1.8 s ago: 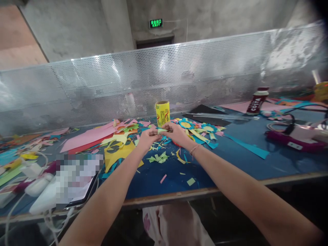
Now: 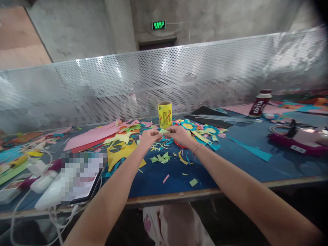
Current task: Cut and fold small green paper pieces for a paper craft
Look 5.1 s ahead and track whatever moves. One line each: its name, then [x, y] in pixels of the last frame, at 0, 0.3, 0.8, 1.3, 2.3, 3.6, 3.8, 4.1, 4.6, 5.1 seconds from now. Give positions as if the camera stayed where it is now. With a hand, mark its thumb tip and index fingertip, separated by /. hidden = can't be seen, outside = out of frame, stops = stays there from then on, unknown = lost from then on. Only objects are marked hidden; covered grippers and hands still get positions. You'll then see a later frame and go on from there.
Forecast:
left hand: [165, 135]/[162, 135] [164, 135]/[162, 136] [161, 133]/[161, 137] [161, 129]/[162, 135] [162, 135]/[162, 132] [157, 129]/[160, 130] [159, 128]/[160, 130] [160, 128]/[160, 133] [162, 130]/[161, 133] [162, 131]/[160, 133]
right hand: [163, 135]/[165, 135] [165, 133]/[169, 134] [165, 132]/[165, 130] [164, 133]/[164, 132] [165, 133]/[166, 133] [165, 136]/[156, 132] [163, 137]/[155, 133] [166, 128]/[165, 130] [164, 131]/[165, 136] [165, 133]/[165, 137]

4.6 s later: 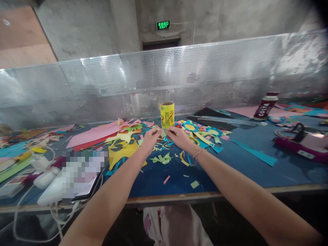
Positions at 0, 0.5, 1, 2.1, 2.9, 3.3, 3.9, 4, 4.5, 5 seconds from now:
small light green paper piece: [163, 133] [162, 134] [154, 128] [160, 135] [161, 135] [164, 133] [164, 130] stops
left hand: [164, 130]/[163, 134] [164, 131]/[162, 134] [154, 126]/[150, 132] [158, 129]/[158, 136] [162, 128]/[161, 134] [164, 129]/[162, 136] [163, 132]/[162, 130] [162, 130]/[162, 131] [160, 130]/[159, 131] [163, 133]/[162, 131]

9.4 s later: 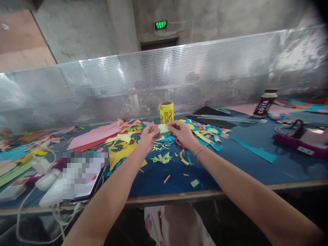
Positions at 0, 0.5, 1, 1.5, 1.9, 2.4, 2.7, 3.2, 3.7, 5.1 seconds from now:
left hand: [161, 129]/[157, 127] [162, 131]/[159, 129] [160, 132]/[157, 129] [161, 131]/[158, 128] [162, 131]/[157, 128] [164, 132]/[161, 126] [163, 129]/[160, 126] [163, 130]/[160, 127] [163, 130]/[158, 128] [166, 131]/[164, 129]

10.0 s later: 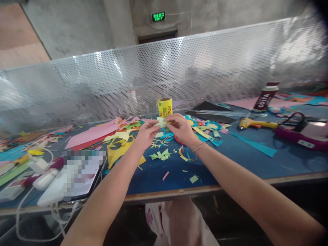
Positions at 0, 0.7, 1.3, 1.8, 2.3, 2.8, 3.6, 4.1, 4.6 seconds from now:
right hand: [167, 124]/[165, 123] [165, 125]/[165, 123] [165, 123]/[166, 122] [165, 124]/[165, 123] [167, 126]/[163, 125] [163, 130]/[161, 126] [166, 128]/[161, 126] stops

